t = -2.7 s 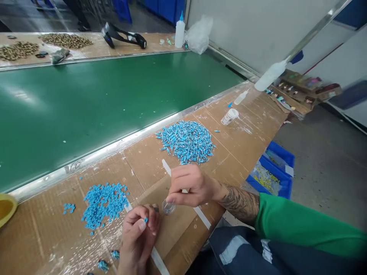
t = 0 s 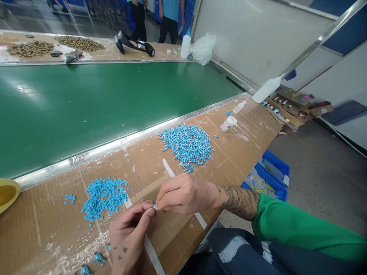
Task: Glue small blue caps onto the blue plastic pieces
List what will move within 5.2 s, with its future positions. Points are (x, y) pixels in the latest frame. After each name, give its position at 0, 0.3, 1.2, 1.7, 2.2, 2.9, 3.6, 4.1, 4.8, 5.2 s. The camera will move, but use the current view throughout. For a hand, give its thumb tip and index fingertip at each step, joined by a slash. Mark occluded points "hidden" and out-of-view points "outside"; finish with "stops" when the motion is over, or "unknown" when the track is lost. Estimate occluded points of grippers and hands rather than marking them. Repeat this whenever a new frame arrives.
wooden toothpick: (169, 201) (169, 201) (169, 201) (169, 201) (169, 201) (168, 199) (171, 196) (154, 200) stops
blue plastic piece: (155, 205) (153, 206) (123, 245) (123, 246) (123, 246) (123, 246) hidden hidden hidden hidden
small blue cap: hidden hidden hidden hidden hidden hidden (138, 207) (145, 208) stops
left hand: (153, 211)/(151, 210) (149, 215)/(148, 212) (87, 239)/(89, 236) (107, 215)/(106, 222) (111, 214)/(109, 218) (116, 212)/(106, 228) (140, 206)/(138, 208) (145, 209)/(143, 213) (147, 208)/(146, 210) (145, 208)/(145, 208)
right hand: (161, 209)/(159, 210) (161, 212)/(156, 212) (127, 246)/(124, 244) (176, 223)/(172, 223) (183, 204)/(179, 205) (164, 198)/(163, 196) (174, 194)/(175, 195) (161, 196)/(162, 196) (163, 200)/(160, 202) (161, 202)/(162, 200)

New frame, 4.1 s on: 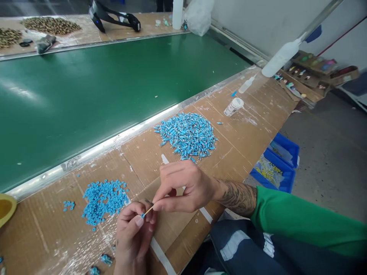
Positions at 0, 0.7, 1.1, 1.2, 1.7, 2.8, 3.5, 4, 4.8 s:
wooden toothpick: (149, 210) (150, 211) (150, 211) (155, 206) (172, 200) stops
small blue cap: (143, 215) (143, 215) (140, 214) (139, 215) (134, 213) (132, 216) (137, 216) (139, 217) (136, 247)
blue plastic piece: hidden hidden hidden hidden hidden (138, 215) (139, 214) (141, 216) (139, 245)
left hand: (142, 217)/(141, 220) (143, 217)/(144, 217) (141, 217)/(142, 215) (139, 217)/(140, 216) (135, 214)/(134, 217) (133, 220)/(133, 217) (137, 217)/(137, 214) (138, 217)/(136, 215) unknown
right hand: (154, 210)/(157, 206) (157, 214)/(156, 211) (155, 216)/(159, 209) (163, 208)/(165, 203) (179, 156)/(178, 157) (141, 222)/(136, 215) (143, 220)/(140, 221) (142, 222)/(139, 220) (148, 254)/(142, 248)

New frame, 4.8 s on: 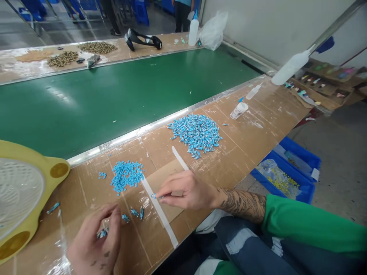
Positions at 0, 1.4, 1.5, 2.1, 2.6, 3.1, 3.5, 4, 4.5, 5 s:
wooden toothpick: (179, 180) (179, 180) (179, 180) (179, 180) (179, 179) (177, 181) (174, 182) (174, 175) (160, 181) (176, 178)
blue plastic piece: (154, 196) (143, 212) (143, 212) (143, 212) (143, 212) (143, 212) hidden hidden hidden hidden
right hand: (161, 201)/(156, 199) (159, 206)/(159, 204) (169, 181)/(169, 182) (180, 166)/(179, 167) (184, 175)/(182, 175) (179, 182)/(180, 182) (176, 183)/(177, 184) (176, 171)/(178, 173) (163, 177)/(166, 179) (176, 177)/(182, 177)

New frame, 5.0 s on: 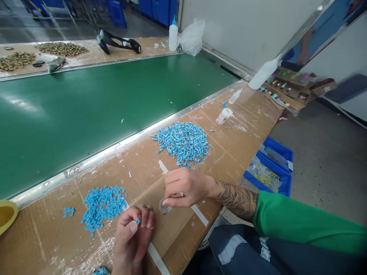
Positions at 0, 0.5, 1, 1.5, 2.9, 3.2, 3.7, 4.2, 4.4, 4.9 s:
blue plastic piece: hidden hidden (151, 188) (143, 213) (146, 216) (146, 215) (125, 257) hidden hidden hidden
left hand: (137, 222)/(139, 222) (135, 222)/(138, 223) (135, 222)/(138, 222) (139, 222)/(139, 220) (142, 224)/(136, 222) (141, 221)/(138, 222) outside (85, 260)/(85, 254) (106, 232)/(109, 228) (121, 213)/(120, 215)
right hand: (164, 206)/(172, 201) (159, 152)/(161, 153) (152, 189)/(151, 188) (147, 215)/(150, 210) (150, 220)/(150, 215) (150, 219)/(150, 214) (127, 259)/(136, 252) (135, 263)/(144, 253) (149, 213)/(153, 210) (163, 197)/(166, 192)

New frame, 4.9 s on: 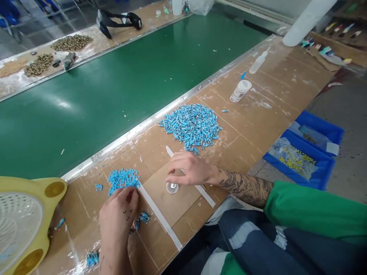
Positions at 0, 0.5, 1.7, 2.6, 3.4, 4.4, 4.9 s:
wooden toothpick: (174, 185) (174, 185) (171, 186) (142, 198) (174, 186) stops
blue plastic piece: hidden hidden hidden hidden hidden (159, 173) (139, 201)
left hand: (135, 191)/(136, 193) (136, 192)/(134, 196) (138, 199)/(141, 200) (138, 204)/(141, 202) (137, 205)/(141, 204) (141, 198)/(140, 197) (139, 206)/(136, 204)
right hand: (166, 181)/(171, 176) (171, 176)/(174, 175) (170, 188)/(173, 188) (142, 196)/(146, 195) (171, 181)/(176, 176) (156, 169)/(159, 168) (141, 202)/(145, 195)

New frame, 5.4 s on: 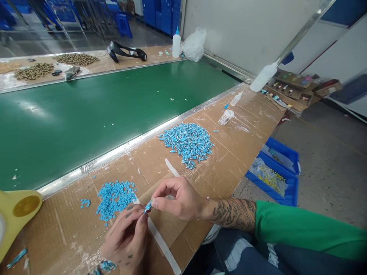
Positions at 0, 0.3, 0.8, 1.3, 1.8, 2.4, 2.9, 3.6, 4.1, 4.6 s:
blue plastic piece: (148, 206) (151, 204) (149, 205) (150, 205) (139, 237) hidden hidden hidden hidden hidden
left hand: (148, 215)/(141, 214) (150, 213)/(146, 210) (147, 214)/(144, 211) (139, 214)/(136, 214) (92, 246)/(89, 242) (121, 217)/(122, 216) (127, 212)/(124, 216) (126, 215)/(123, 225) (127, 213)/(122, 223) unknown
right hand: (151, 207)/(151, 202) (154, 203)/(154, 201) (151, 205)/(151, 203) (153, 207)/(152, 203) (142, 230)/(147, 226) (165, 180)/(163, 182) (173, 181)/(170, 184) (174, 181)/(171, 185) (177, 189)/(174, 190) (174, 200)/(177, 198)

